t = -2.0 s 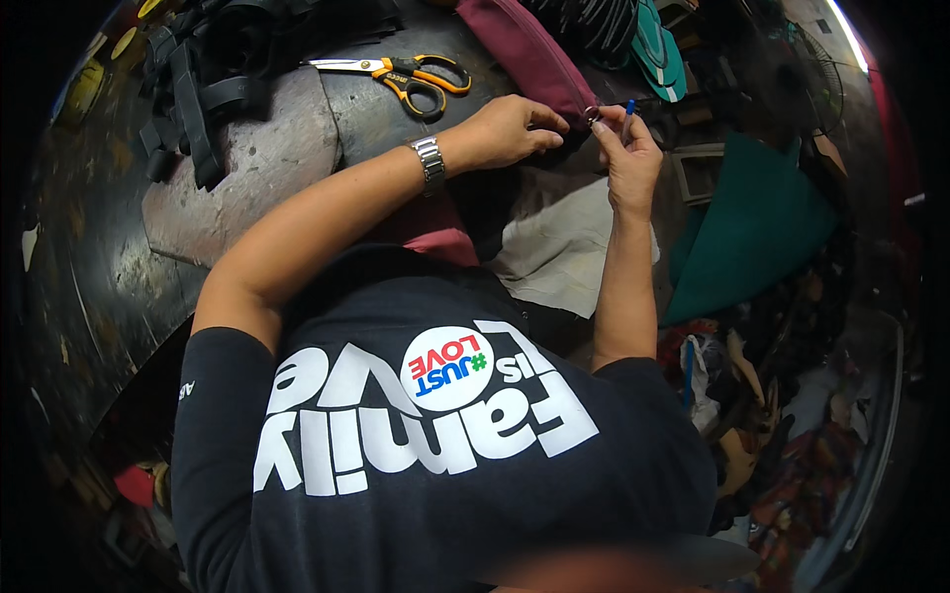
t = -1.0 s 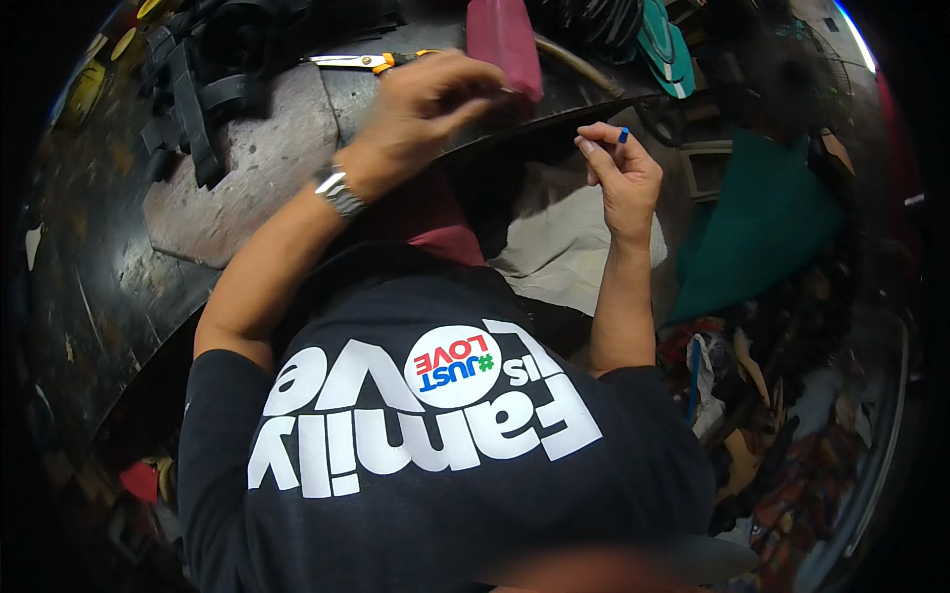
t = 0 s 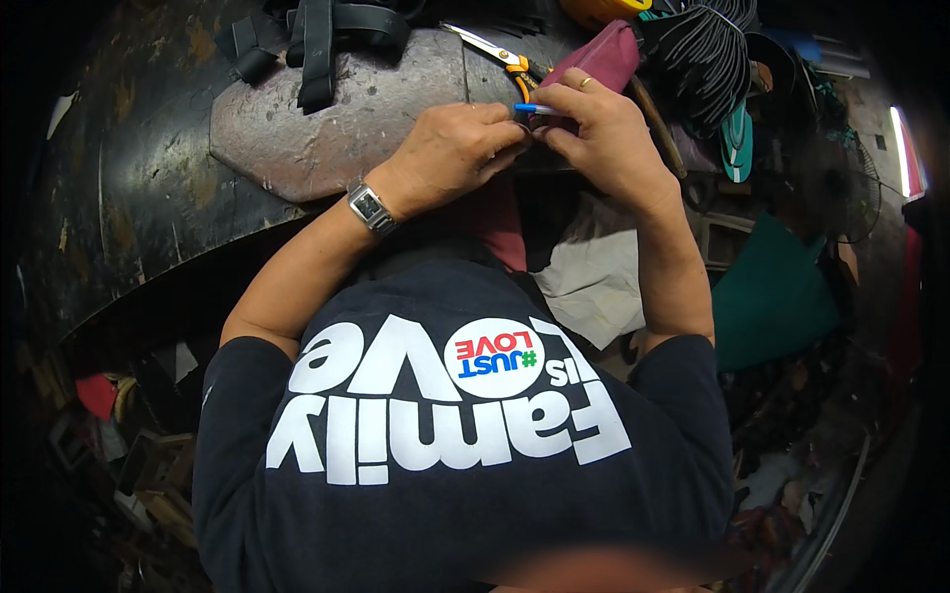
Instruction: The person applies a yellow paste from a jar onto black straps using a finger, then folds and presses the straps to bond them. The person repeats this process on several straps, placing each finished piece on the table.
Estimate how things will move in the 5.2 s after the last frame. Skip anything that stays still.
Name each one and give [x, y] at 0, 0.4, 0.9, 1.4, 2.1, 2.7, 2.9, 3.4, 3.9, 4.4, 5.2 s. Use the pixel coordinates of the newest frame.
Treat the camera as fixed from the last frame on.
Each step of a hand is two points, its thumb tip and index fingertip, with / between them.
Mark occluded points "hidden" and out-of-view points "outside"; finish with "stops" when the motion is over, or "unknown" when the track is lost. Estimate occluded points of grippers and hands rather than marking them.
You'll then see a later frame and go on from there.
pen with blue cap: [543, 110] [561, 116] [557, 103] [562, 89] [559, 104] [563, 113] [569, 114] [560, 120] [572, 116] [583, 98] [627, 85]
left hand: [512, 153]/[513, 141] [519, 146]/[518, 130] [523, 128]/[516, 125] [534, 135]/[513, 132] [526, 137]/[510, 130] [525, 139]/[513, 132] [525, 137]/[511, 129] [528, 148]/[516, 133] [539, 146]/[519, 131] [534, 131]/[526, 122] [539, 123]/[522, 117]
right hand: [550, 126]/[540, 97] [556, 125]/[549, 110] [554, 116]/[552, 104] [556, 109]/[560, 103] [549, 131]/[549, 110] [551, 140]/[546, 102] [552, 137]/[550, 107] [549, 137]/[549, 113] [555, 121]/[558, 116] [565, 102]/[571, 99] [665, 75]/[618, 54]

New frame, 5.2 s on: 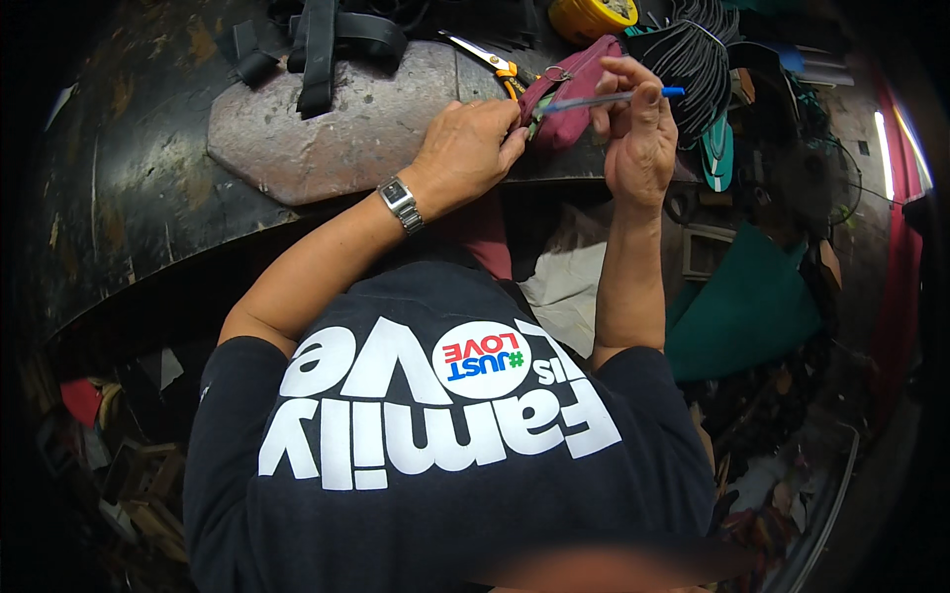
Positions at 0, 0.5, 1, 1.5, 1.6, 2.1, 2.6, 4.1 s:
maroon zippered pouch: [572, 92] [575, 82] [573, 75] [582, 85] [584, 90] [589, 107] [586, 102] [633, 105]
pen with blue cap: [612, 98] [582, 132] hidden hidden hidden hidden hidden hidden
left hand: [526, 134]/[510, 128] [524, 130]/[509, 127] [524, 131]/[509, 127] [530, 144]/[512, 138] [528, 135]/[509, 130] [550, 91]/[563, 79] [518, 196]/[526, 177] [458, 189]/[460, 178]
right hand: [648, 88]/[603, 68] [548, 122]/[559, 109] [534, 133]/[538, 123] [542, 110]/[564, 65] [568, 115]/[574, 65] [602, 84]/[585, 65] [601, 76]/[590, 69] [608, 93]/[614, 95]

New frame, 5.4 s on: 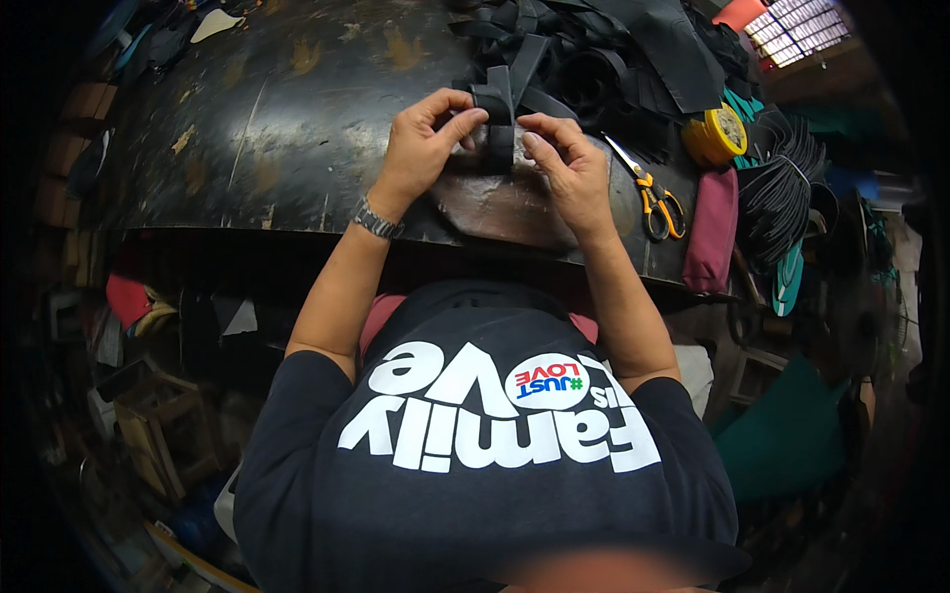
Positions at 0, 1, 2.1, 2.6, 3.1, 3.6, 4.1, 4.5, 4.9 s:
yellow plastic tub: [714, 136] [710, 132] [659, 190] [659, 193] [662, 192] [661, 195] [667, 194] [725, 124] [706, 128]
black strap: [494, 126] [458, 111] stops
left hand: [477, 118]/[475, 113] [458, 121]/[460, 99] [647, 239]/[653, 159] [650, 234]/[656, 162] [650, 238]/[656, 161] [652, 234]/[656, 162] [635, 234]/[655, 170] [586, 260]/[602, 231] [503, 130]/[509, 106]
right hand: [525, 138]/[517, 126] [702, 111]/[738, 107] [637, 201]/[673, 150] [643, 203]/[669, 151] [644, 201]/[672, 153] [645, 203]/[670, 152] [659, 190]/[691, 149] [715, 104]/[748, 92] [693, 114]/[729, 99]

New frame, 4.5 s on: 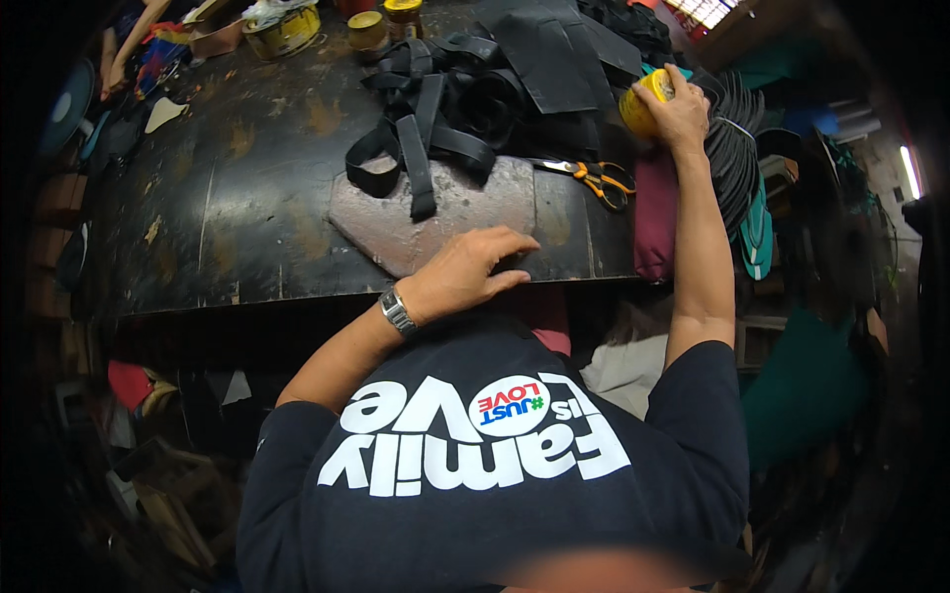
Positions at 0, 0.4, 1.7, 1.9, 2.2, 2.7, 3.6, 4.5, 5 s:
glass jar of yellow paste: [368, 36] [368, 36] [542, 162] [559, 185] [575, 208] [594, 190] [576, 191] stops
gold jar lid: [365, 21] [365, 21] [561, 152] [572, 159] [589, 168] [612, 182] hidden hidden hidden
black strap: [373, 160] [373, 160] [373, 160] [373, 160] [373, 160] [373, 160] [373, 160] [374, 155] [295, 189]
left hand: [525, 277]/[535, 245] [417, 174]/[419, 149] [562, 203]/[536, 135] [583, 210]/[563, 156] [591, 252]/[592, 210] [594, 223]/[596, 163] [443, 201]/[444, 176] [383, 173]/[375, 162] [242, 185]/[254, 177]
right hand: [634, 87]/[666, 64] [618, 103]/[652, 77] [592, 134]/[587, 127] [561, 153]/[581, 154] [584, 185]/[590, 177] [599, 205]/[601, 162] [618, 172]/[625, 135] [627, 210]/[622, 188] [452, 251]/[448, 192]

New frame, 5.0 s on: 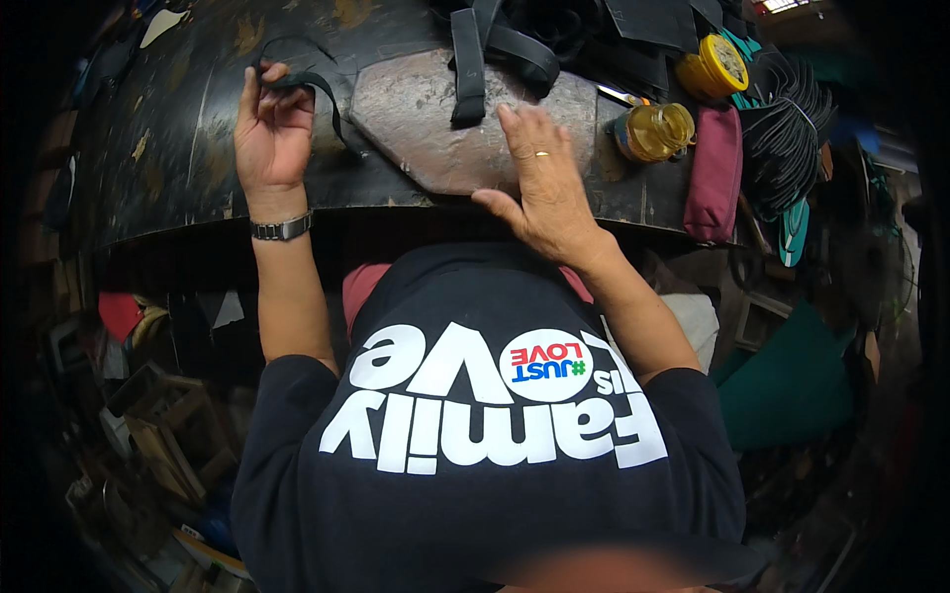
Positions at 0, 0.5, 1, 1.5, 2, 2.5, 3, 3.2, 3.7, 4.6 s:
black strap: [309, 82] [510, 134] [516, 120] [551, 146] [519, 138] [518, 130] [501, 125] [493, 125] [486, 124] [487, 119]
left hand: [243, 78]/[259, 68] [487, 124]/[504, 117] [511, 130]/[538, 134] [547, 187]/[532, 179] [509, 147]/[494, 123] [515, 151]/[508, 129] [511, 150]/[504, 132] [507, 143]/[500, 112] [497, 130]/[489, 98] [494, 130]/[484, 98]
right hand: [494, 168]/[506, 98] [524, 162]/[573, 62] [577, 139]/[643, 37] [552, 166]/[583, 84] [550, 155]/[589, 82] [536, 148]/[558, 79] [530, 145]/[541, 79] [522, 138]/[525, 81] [565, 127]/[579, 87] [519, 147]/[516, 127]

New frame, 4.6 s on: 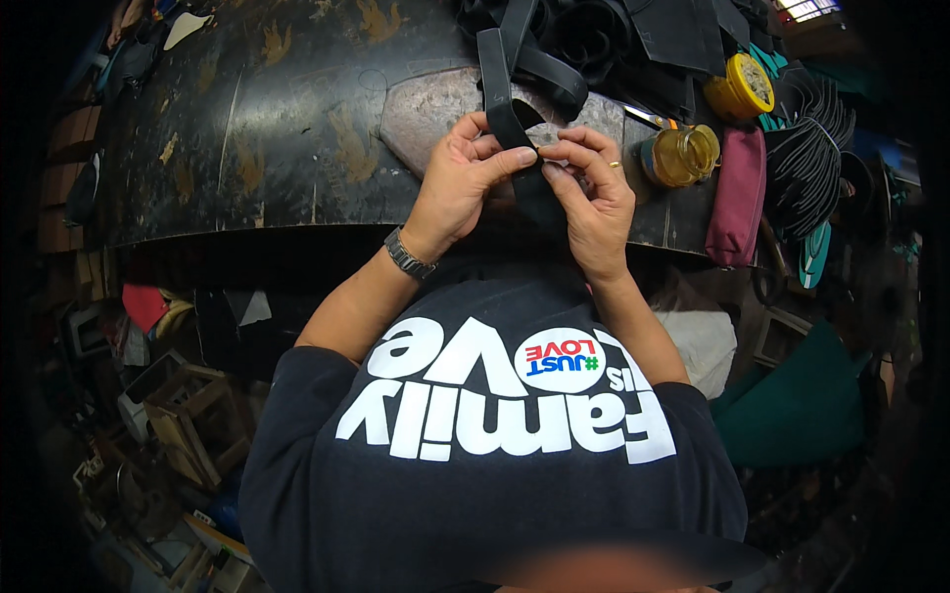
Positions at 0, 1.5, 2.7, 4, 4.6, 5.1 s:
black strap: [517, 145] [533, 148] [545, 153] [536, 153] [530, 151] [524, 152]
left hand: [523, 153]/[513, 120] [512, 152]/[532, 127] [566, 183]/[560, 157] [563, 185]/[560, 141] [559, 182]/[559, 142] [541, 164]/[542, 124]
right hand: [547, 171]/[545, 152] [559, 201]/[611, 112] [703, 203]/[703, 173] [618, 192]/[627, 160] [580, 196]/[582, 180] [583, 195]/[566, 175]

